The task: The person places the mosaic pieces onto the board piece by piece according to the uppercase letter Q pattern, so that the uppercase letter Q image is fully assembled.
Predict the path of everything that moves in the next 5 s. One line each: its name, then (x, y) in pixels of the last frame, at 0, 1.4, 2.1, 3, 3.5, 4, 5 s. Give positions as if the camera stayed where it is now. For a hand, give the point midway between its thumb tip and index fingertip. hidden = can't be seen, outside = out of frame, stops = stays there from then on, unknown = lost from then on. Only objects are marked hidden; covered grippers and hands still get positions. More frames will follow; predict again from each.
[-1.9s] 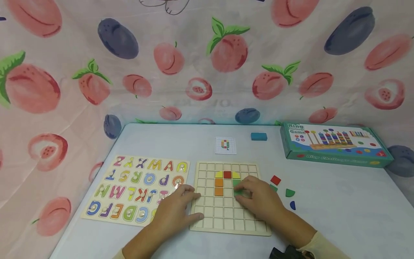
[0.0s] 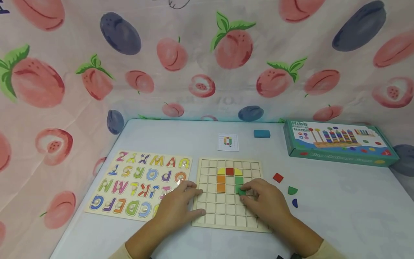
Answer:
green quarter-circle mosaic piece: (241, 191) (220, 196) stops
red square mosaic piece: (278, 178) (278, 178) (278, 177) (273, 175) (243, 190) (230, 197) (231, 197)
right hand: (241, 194) (224, 199) (272, 174) (274, 177) (244, 191) (230, 198) (235, 198)

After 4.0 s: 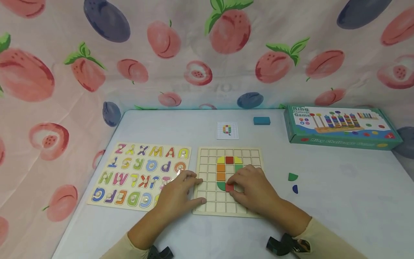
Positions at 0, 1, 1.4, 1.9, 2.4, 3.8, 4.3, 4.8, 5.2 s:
green quarter-circle mosaic piece: (292, 177) (292, 177) (292, 177) (292, 177) (293, 177) (249, 186) (240, 188) stops
right hand: (230, 188) (235, 187) (246, 185) (274, 178) (291, 178) (247, 187) (239, 189) stops

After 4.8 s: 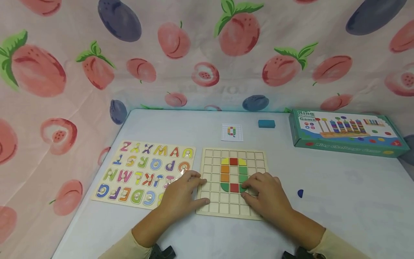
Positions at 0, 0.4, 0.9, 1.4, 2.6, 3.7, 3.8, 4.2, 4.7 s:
blue semicircle mosaic piece: (300, 194) (300, 194) (300, 194) hidden (304, 195) (294, 196) (293, 196) (274, 196) hidden
right hand: (243, 192) (243, 192) (246, 194) (268, 192) (305, 196) (295, 199) (294, 199) (276, 198) unknown

